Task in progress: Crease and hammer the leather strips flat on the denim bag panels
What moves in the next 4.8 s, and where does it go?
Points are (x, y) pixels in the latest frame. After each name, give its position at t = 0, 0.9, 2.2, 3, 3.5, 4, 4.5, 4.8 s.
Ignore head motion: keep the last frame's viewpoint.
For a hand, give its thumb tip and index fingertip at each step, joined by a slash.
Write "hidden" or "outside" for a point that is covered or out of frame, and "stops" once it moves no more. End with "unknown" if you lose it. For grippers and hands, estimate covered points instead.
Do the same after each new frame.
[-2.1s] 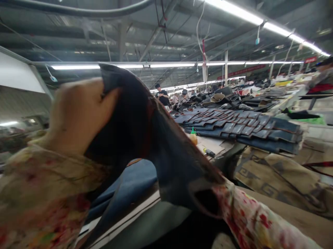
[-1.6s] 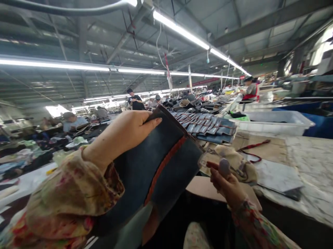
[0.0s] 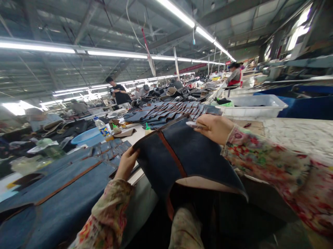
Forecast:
blue denim bag panel with brown leather strips: (174, 158) (178, 150) (209, 191) (206, 182) stops
small white creasing tool: (195, 125) (198, 121) (246, 178) (254, 199) (253, 199) (254, 200) (255, 193) (263, 186)
left hand: (142, 149)/(142, 145) (146, 143)/(146, 140) unknown
right hand: (196, 128)/(199, 129) (199, 124)/(202, 126) (243, 180)/(241, 179) (252, 202)/(245, 190) (251, 202)/(244, 190) (251, 202)/(244, 190) (253, 196)/(246, 188) (258, 186)/(251, 177)

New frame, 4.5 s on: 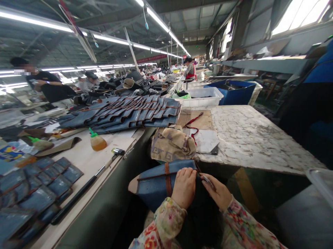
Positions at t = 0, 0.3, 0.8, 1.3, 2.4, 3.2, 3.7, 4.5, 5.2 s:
blue denim bag panel with brown leather strips: (168, 183) (167, 183) (164, 183) (164, 182) (165, 186) (165, 186) (163, 189) (165, 189) (167, 192)
small white creasing tool: (206, 180) (211, 172) (191, 171) (172, 174) (167, 179) (164, 175) (155, 180) (145, 182) (171, 185)
left hand: (193, 178)/(197, 172) (194, 179)/(197, 171) (186, 180)/(188, 171) (166, 184)/(170, 175) (162, 185)/(165, 180) (160, 189)/(163, 178) (149, 192)/(153, 180) (137, 193)/(139, 182) (88, 187)/(86, 184)
right hand: (205, 183)/(200, 177) (207, 175)/(203, 166) (196, 176)/(190, 171) (177, 179)/(171, 175) (171, 181)/(167, 179) (168, 177)/(163, 175) (160, 182)/(154, 181) (149, 184)/(144, 185) (176, 191)/(168, 186)

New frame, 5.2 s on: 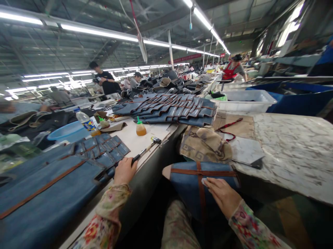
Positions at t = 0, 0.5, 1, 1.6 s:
hammer with black grip: (139, 156) (177, 181) (179, 179) (180, 177)
small white creasing tool: (205, 181) (216, 182) stops
left hand: (136, 160)/(134, 158) (167, 190)/(166, 198) (173, 196)/(175, 198) (174, 195)/(176, 193)
right hand: (211, 189)/(202, 181) (224, 189)/(214, 181) stops

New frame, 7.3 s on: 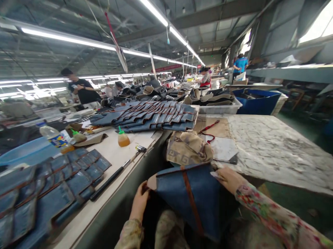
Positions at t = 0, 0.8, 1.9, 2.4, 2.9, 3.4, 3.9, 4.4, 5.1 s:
blue denim bag panel with brown leather strips: (190, 195) (184, 186) (184, 183) (181, 185) (183, 187) (184, 190) (184, 187) (184, 188) (182, 190)
small white creasing tool: (215, 175) (218, 186) (211, 167) (198, 170) (184, 173) (184, 175) (184, 175) (181, 171) (169, 176)
left hand: (151, 189)/(148, 181) (201, 179)/(205, 170) (209, 176)/(212, 170) (194, 179)/(197, 172) (180, 184)/(181, 173) (179, 186)/(181, 176) (179, 184)/(182, 176) (180, 183)/(183, 175) (166, 186)/(168, 177)
right hand: (217, 177)/(215, 178) (222, 190)/(213, 178) (217, 172)/(211, 166) (201, 174)/(197, 171) (189, 178)/(183, 173) (188, 177)/(183, 175) (188, 178)/(182, 175) (184, 174)/(180, 173) (173, 179)/(167, 178)

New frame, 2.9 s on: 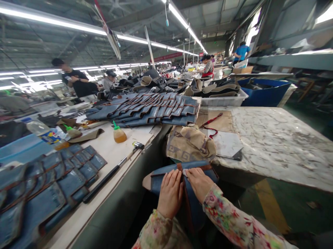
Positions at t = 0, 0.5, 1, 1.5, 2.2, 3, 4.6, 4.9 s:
hammer with black grip: (118, 167) (118, 167) (118, 167) (118, 167) (118, 167) (118, 167) (162, 197) (165, 195)
small white creasing tool: (185, 172) (185, 174) (185, 174) (181, 169) (168, 175) (161, 180) (192, 188) (192, 188)
left hand: (181, 184)/(182, 173) (179, 187)/(181, 176) (179, 184)/(183, 176) (180, 183)/(183, 175) (165, 187)/(167, 177) (113, 174)/(113, 166) (157, 210)/(159, 213) (158, 208)/(160, 209)
right hand: (190, 178)/(184, 172) (189, 177)/(184, 175) (189, 178)/(183, 175) (185, 173)/(180, 172) (172, 179)/(166, 177) (169, 185)/(159, 182) (202, 199)/(191, 190) (202, 200)/(190, 191)

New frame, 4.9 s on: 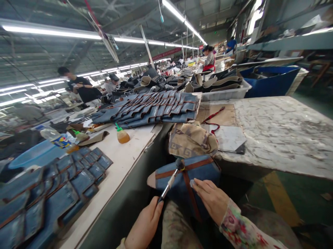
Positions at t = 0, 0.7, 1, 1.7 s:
hammer with black grip: (166, 190) (166, 192) (173, 187) (190, 178)
small white creasing tool: (193, 183) (195, 203) (203, 172) (202, 173)
right hand: (203, 194)/(191, 186) (207, 209)/(195, 202) (209, 179)/(202, 172) (210, 182)/(201, 174)

